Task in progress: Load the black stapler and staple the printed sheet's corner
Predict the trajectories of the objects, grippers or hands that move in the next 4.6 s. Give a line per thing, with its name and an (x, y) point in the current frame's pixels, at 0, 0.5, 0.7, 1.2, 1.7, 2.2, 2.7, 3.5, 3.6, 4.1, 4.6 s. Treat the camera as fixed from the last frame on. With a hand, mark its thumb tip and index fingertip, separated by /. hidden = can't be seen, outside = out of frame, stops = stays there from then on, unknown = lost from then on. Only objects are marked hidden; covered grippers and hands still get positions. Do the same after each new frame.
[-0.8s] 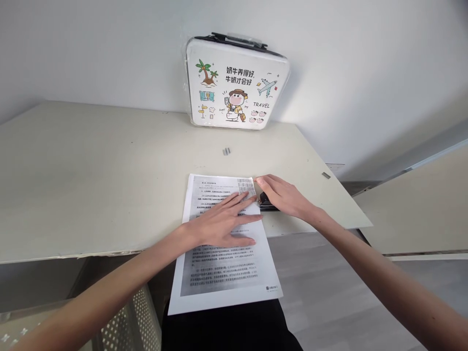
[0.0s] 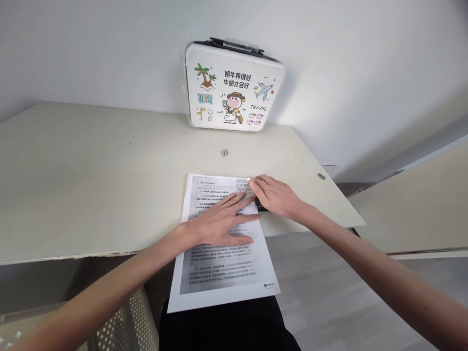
black stapler with orange button: (263, 204) (261, 205) (267, 202) (292, 190) (328, 202) (330, 197) (267, 201) (226, 198) (226, 198) (225, 198) (232, 198)
printed paper sheet: (222, 238) (221, 238) (210, 237) (213, 233) (287, 194) (301, 173) (296, 180) stops
left hand: (253, 244)/(262, 218) (251, 243)/(261, 219) (241, 239)/(252, 218) (184, 243)/(200, 214) (272, 207)/(270, 185) (282, 176)/(281, 167) (207, 205)/(211, 191) (201, 208)/(206, 196) (201, 208)/(205, 197) (210, 205)/(211, 199) (194, 201)/(193, 193)
right hand: (254, 184)/(249, 189) (256, 184)/(248, 181) (271, 195)/(263, 191) (294, 197)/(293, 192) (328, 212)/(324, 205) (332, 206)/(327, 199) (270, 206)/(267, 200) (247, 188)/(236, 189) (246, 188)/(235, 189) (245, 188)/(233, 191) (237, 203)/(238, 196)

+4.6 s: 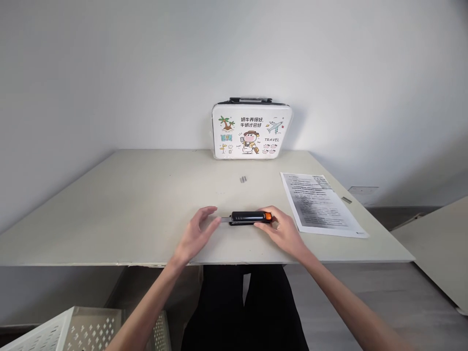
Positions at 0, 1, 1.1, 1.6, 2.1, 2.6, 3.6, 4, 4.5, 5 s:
black stapler with orange button: (251, 217) (258, 223) (260, 223) (258, 209) (221, 183) (212, 176) (213, 172) stops
strip of staples: hidden hidden hidden (222, 229) (201, 226) (202, 227) (341, 204) (351, 202) (352, 208) (352, 208)
left hand: (220, 219)/(219, 212) (213, 218)/(217, 212) (218, 221)/(220, 211) (239, 231)/(236, 210) (201, 217)/(204, 211) (199, 217)/(203, 211) (208, 203)/(212, 205) (182, 204)/(182, 204) (190, 208)/(192, 210) (195, 217)/(197, 219)
right hand: (257, 222)/(258, 216) (278, 233)/(268, 227) (279, 233)/(272, 226) (262, 217)/(266, 208) (219, 185)/(226, 183) (215, 182)/(216, 174) (343, 204)/(340, 206) (356, 204)/(356, 203) (324, 210)/(317, 203) (247, 204)/(240, 194)

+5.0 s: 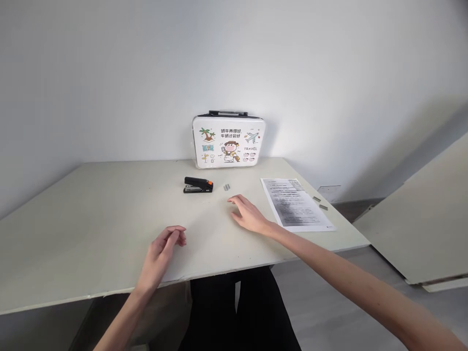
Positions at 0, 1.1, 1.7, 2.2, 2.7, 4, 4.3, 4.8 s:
black stapler with orange button: (198, 185) (198, 185) (198, 185) (198, 187) (199, 188) (266, 216) (269, 215) (271, 210)
printed paper sheet: (292, 203) (268, 226) (187, 244) (186, 244) (186, 244) (185, 241) (187, 235) (187, 235)
left hand: (182, 231)/(185, 234) (192, 235)/(196, 237) (180, 237)/(181, 219) (177, 235)/(177, 221) (177, 234)/(177, 221) (188, 230)/(188, 218) (237, 227)/(238, 218) (259, 216)/(256, 212)
right hand: (234, 212)/(226, 204) (264, 253)/(259, 230) (229, 236)/(224, 223) (203, 192)/(203, 181) (207, 197)/(215, 183) (274, 221)/(274, 219) (276, 221)/(278, 218) (290, 202)/(278, 208)

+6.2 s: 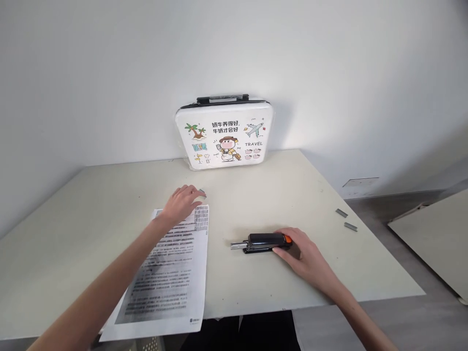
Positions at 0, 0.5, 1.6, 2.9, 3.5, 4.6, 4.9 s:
printed paper sheet: (167, 267) (167, 267) (167, 267) (167, 267) (172, 261) (211, 280) (209, 278)
strip of staples: (201, 193) (209, 203) (242, 240) hidden hidden hidden hidden
left hand: (202, 200)/(205, 199) (207, 196)/(207, 200) (246, 245)/(249, 237) (251, 247)/(248, 242) (202, 298)/(208, 262) outside/(233, 293) (232, 287)/(246, 261)
right hand: (277, 247)/(275, 237) (276, 248)/(274, 238) (280, 247)/(278, 235) (282, 247)/(278, 236) (282, 249)/(277, 239) (281, 251)/(276, 238) (273, 226)/(267, 224)

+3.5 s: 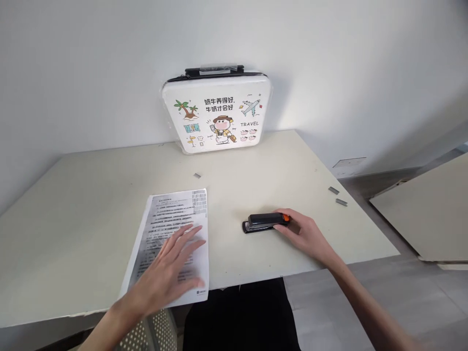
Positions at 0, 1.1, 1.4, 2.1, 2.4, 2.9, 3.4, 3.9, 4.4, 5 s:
black stapler with orange button: (266, 222) (267, 223) (265, 226) (255, 224) (254, 224) (254, 224) (254, 225) (252, 225) (254, 225) (277, 225)
printed paper sheet: (171, 245) (207, 263) (205, 262) (213, 261) (214, 261) (215, 261) (215, 260) (217, 261) (215, 263) (195, 262)
left hand: (204, 276)/(208, 243) (227, 330)/(234, 268) (232, 263)/(245, 240) (242, 265)/(253, 241) (244, 265)/(253, 241) (245, 266)/(254, 240) (245, 264)/(254, 240) (245, 263)/(254, 237) (240, 263)/(250, 240) (183, 268)/(192, 240)
right hand: (278, 226)/(273, 218) (278, 228)/(272, 218) (270, 206)/(263, 205) (247, 205)/(243, 210) (247, 206)/(243, 211) (248, 207)/(243, 210) (249, 208)/(243, 207) (247, 209)/(242, 204) (250, 206)/(244, 205) (279, 231)/(281, 221)

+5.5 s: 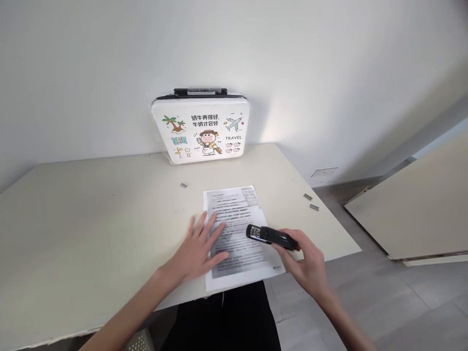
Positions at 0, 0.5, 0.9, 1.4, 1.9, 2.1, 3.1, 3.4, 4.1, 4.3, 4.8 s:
black stapler with orange button: (272, 237) (277, 249) (231, 249) (210, 249) (213, 249) (214, 254) (178, 294) (179, 292) (215, 257) (202, 239) (166, 203)
printed paper sheet: (238, 233) (271, 199) (273, 203) stops
strip of staples: hidden hidden hidden hidden hidden hidden (159, 266) (160, 264) (187, 280) (160, 263) (151, 263)
left hand: (227, 255)/(228, 223) (261, 208)/(257, 191) (196, 249)/(201, 230) (188, 249)/(191, 236) (175, 245)/(183, 235) (168, 243)/(179, 235) (155, 261)/(164, 256) (153, 265)/(163, 255) (200, 274)/(200, 244) (169, 262)/(172, 244) (146, 266)/(155, 250)
right hand: (277, 245)/(278, 236) (282, 257)/(282, 248) (237, 254)/(236, 247) (238, 241)/(228, 234) (228, 249)/(225, 239) (228, 258)/(225, 250) (221, 283)/(198, 296) (226, 281)/(201, 291) (229, 262)/(230, 251) (213, 245)/(217, 235) (174, 206)/(179, 199)

